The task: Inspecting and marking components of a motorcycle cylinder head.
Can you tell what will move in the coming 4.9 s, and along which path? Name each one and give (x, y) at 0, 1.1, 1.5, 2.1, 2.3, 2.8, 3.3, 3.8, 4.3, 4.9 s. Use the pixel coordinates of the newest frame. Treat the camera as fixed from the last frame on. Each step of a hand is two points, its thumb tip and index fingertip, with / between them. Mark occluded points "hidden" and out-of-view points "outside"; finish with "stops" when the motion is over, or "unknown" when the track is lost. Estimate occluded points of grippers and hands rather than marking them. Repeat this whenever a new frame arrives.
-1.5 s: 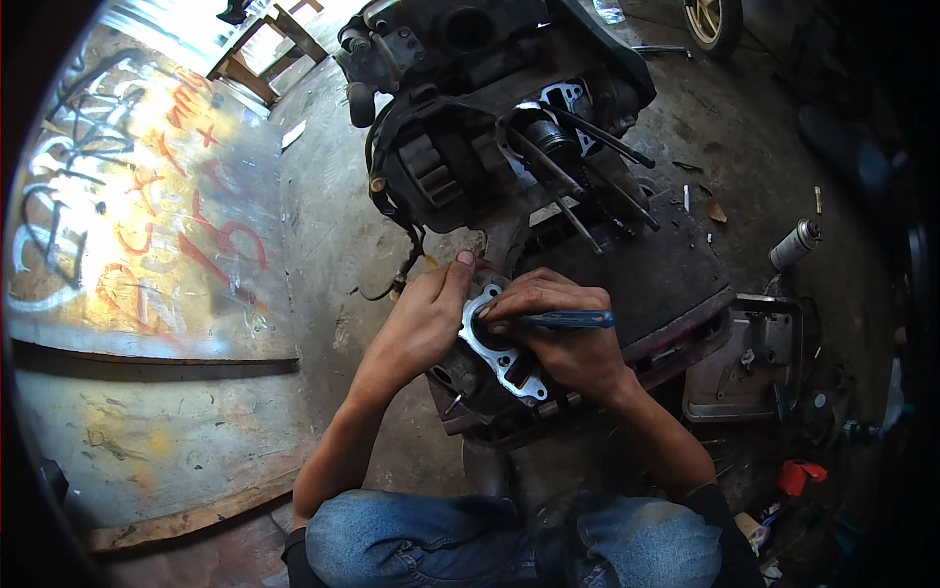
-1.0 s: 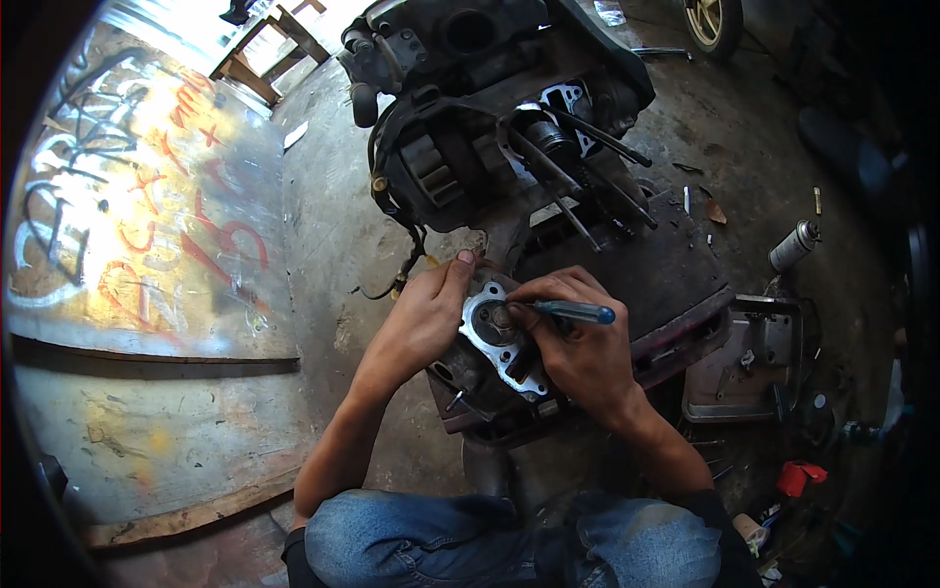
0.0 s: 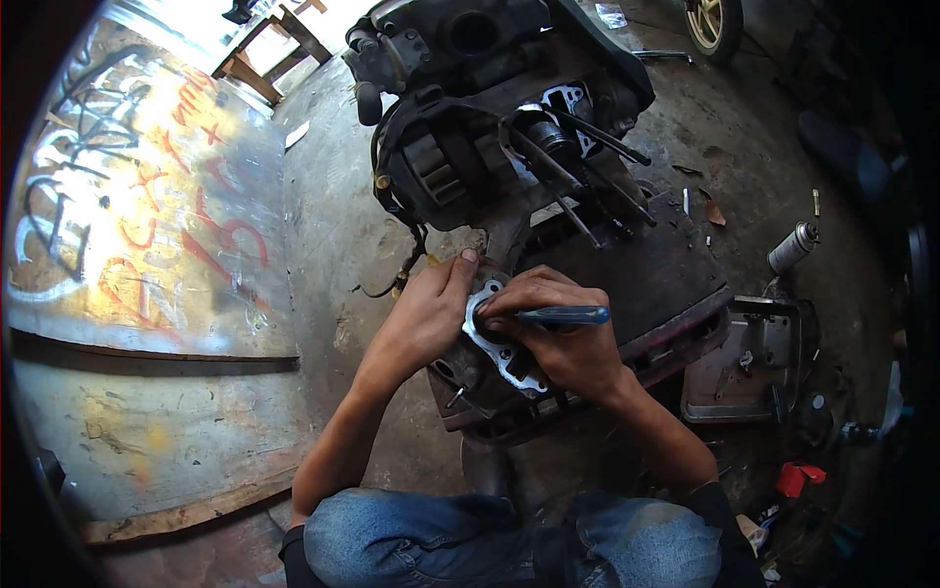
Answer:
blue-handled utility knife: (555, 315) (569, 304) (569, 313) (576, 314) (580, 315) (587, 302) (821, 214) (622, 272) (588, 299) (583, 306)
metal motorcycle cylinder head: (499, 340) (499, 340) (499, 340) (499, 340) (499, 340) (499, 340) (499, 340) (511, 341) (496, 341) (470, 343)
left hand: (470, 251)/(478, 276) (468, 250)/(474, 281) (471, 260)/(476, 281) (470, 250)/(477, 277) (470, 250)/(474, 282) (474, 251)/(478, 282) (475, 249)/(477, 281) (497, 272)/(483, 266) (505, 309)/(501, 264) (481, 318)/(484, 267)
right hand: (497, 323)/(492, 307) (520, 341)/(505, 331) (517, 347)/(512, 335) (525, 345)/(516, 331) (526, 346)/(521, 333) (536, 336)/(531, 330) (806, 243)/(789, 207) (608, 272)/(587, 280) (569, 299)/(550, 301) (572, 307)/(552, 303)

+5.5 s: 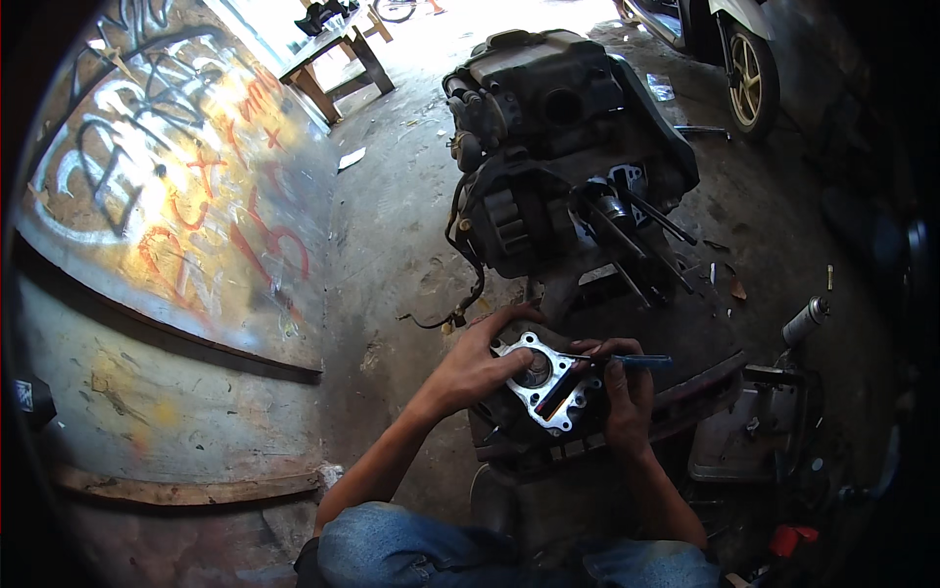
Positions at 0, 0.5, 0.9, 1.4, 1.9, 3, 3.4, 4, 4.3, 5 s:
blue-handled utility knife: (621, 360) (621, 362) (631, 358) (593, 365) (597, 370) (600, 364) (607, 362) stops
metal motorcycle cylinder head: (540, 381) (545, 382) (548, 382) (550, 383) (550, 379) (554, 378) (557, 378) stops
left hand: (530, 360)/(537, 316) (529, 360)/(538, 318) (521, 327)/(533, 315) (522, 325)/(541, 319) (519, 325)/(540, 318) (527, 324)/(544, 319) stops
right hand: (611, 359)/(595, 350) (611, 361)/(595, 352) (598, 360)/(596, 349) (557, 374)/(560, 353) (557, 373)/(564, 353) (570, 362)/(573, 348) (575, 359)/(577, 347) (587, 350)/(590, 337) (580, 358)/(583, 345) (580, 356)/(583, 343)

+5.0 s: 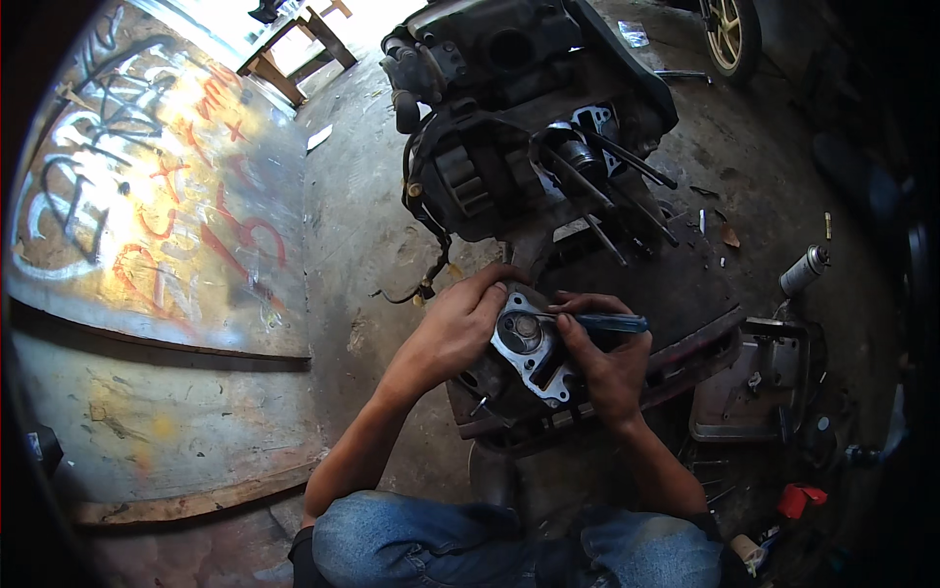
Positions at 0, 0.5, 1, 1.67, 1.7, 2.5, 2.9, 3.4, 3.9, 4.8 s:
blue-handled utility knife: (592, 320) (593, 318) (593, 317) (585, 318) (589, 319) (598, 325) (584, 320) (582, 321) (582, 319) (709, 311)
right hand: (557, 320)/(560, 305) (557, 319)/(558, 305) (557, 319)/(557, 305) (555, 318)/(554, 306) (556, 319)/(555, 307) (559, 321)/(559, 306) (555, 320)/(554, 308) (553, 320)/(553, 311) (558, 316)/(558, 307) (688, 310)/(665, 315)

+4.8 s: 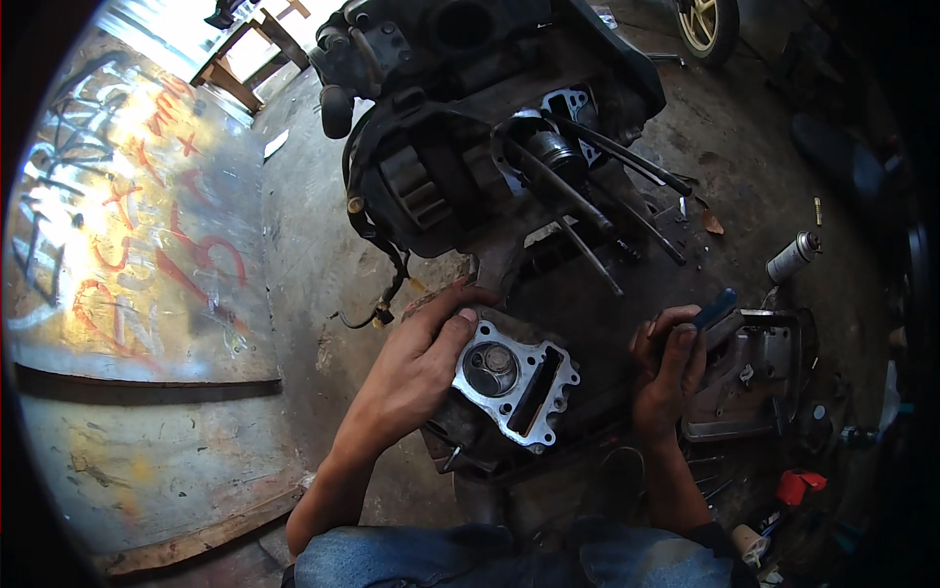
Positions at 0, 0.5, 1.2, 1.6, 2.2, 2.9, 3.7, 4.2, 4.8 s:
blue-handled utility knife: (703, 319) (705, 316) (711, 337) (679, 401) (594, 427) (563, 422) (571, 395) (573, 380) (576, 376)
metal motorcycle cylinder head: (505, 384) (495, 382) (468, 404) (484, 406) (510, 402) (506, 390) stops
left hand: (472, 312)/(490, 302) (367, 322)/(421, 292) (375, 388)/(434, 322) (405, 383)/(464, 312) (462, 369)/(491, 305) (459, 358)/(487, 298) (460, 345)/(486, 294) stops
right hand: (681, 320)/(654, 325) (695, 322)/(664, 317) (703, 347)/(665, 338) (654, 412)/(620, 377) (543, 427)/(546, 401) (514, 414)/(514, 391) (523, 386)/(521, 372) (519, 383)/(523, 366) (511, 382)/(520, 358)

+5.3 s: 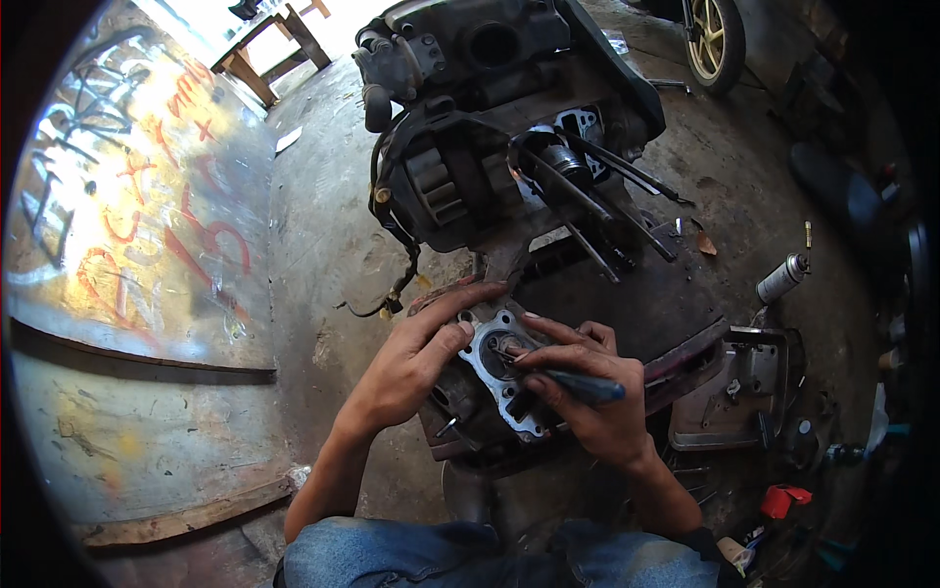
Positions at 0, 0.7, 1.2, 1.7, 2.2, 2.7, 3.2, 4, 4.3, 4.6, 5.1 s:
blue-handled utility knife: (570, 379) (586, 325) (577, 344) (580, 346) (561, 374) (565, 383) (573, 363) stops
right hand: (524, 385)/(527, 358) (533, 334)/(539, 319) (520, 346)/(532, 331) (527, 329)/(537, 335) (505, 339)/(525, 347) (503, 360)/(529, 357) (521, 337)/(539, 352) stops

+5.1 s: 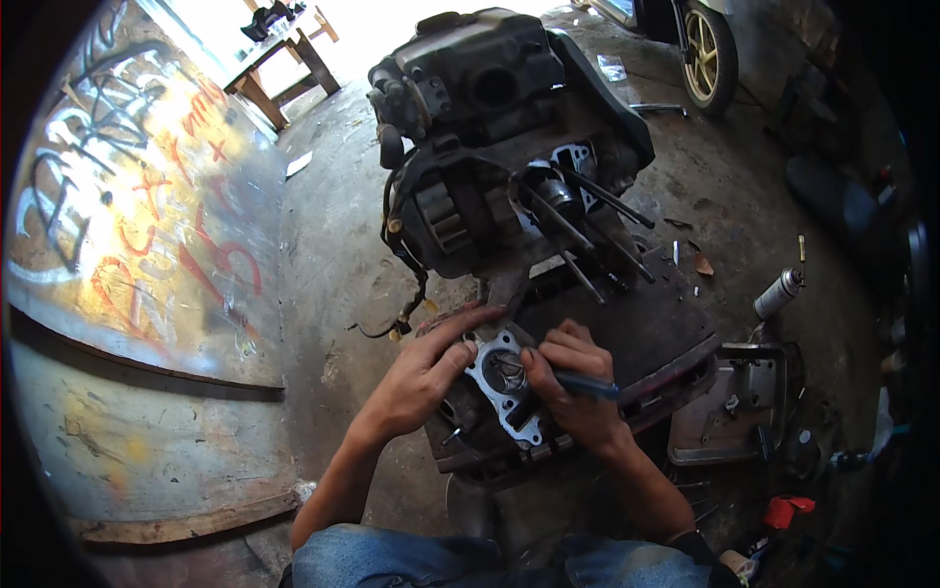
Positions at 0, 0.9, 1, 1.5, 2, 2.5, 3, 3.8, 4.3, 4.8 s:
blue-handled utility knife: (570, 381) (569, 380) (571, 380) (573, 379) (575, 377) (568, 379) (618, 365) (649, 381) (669, 376) (651, 369)
left hand: (468, 349)/(493, 311) (468, 351)/(491, 310) (469, 350)/(492, 311) (471, 350)/(493, 310) (471, 350)/(493, 311) (468, 348)/(490, 308) (471, 351)/(493, 311) (467, 351)/(493, 317) (433, 385)/(459, 338) (427, 364)/(453, 336)

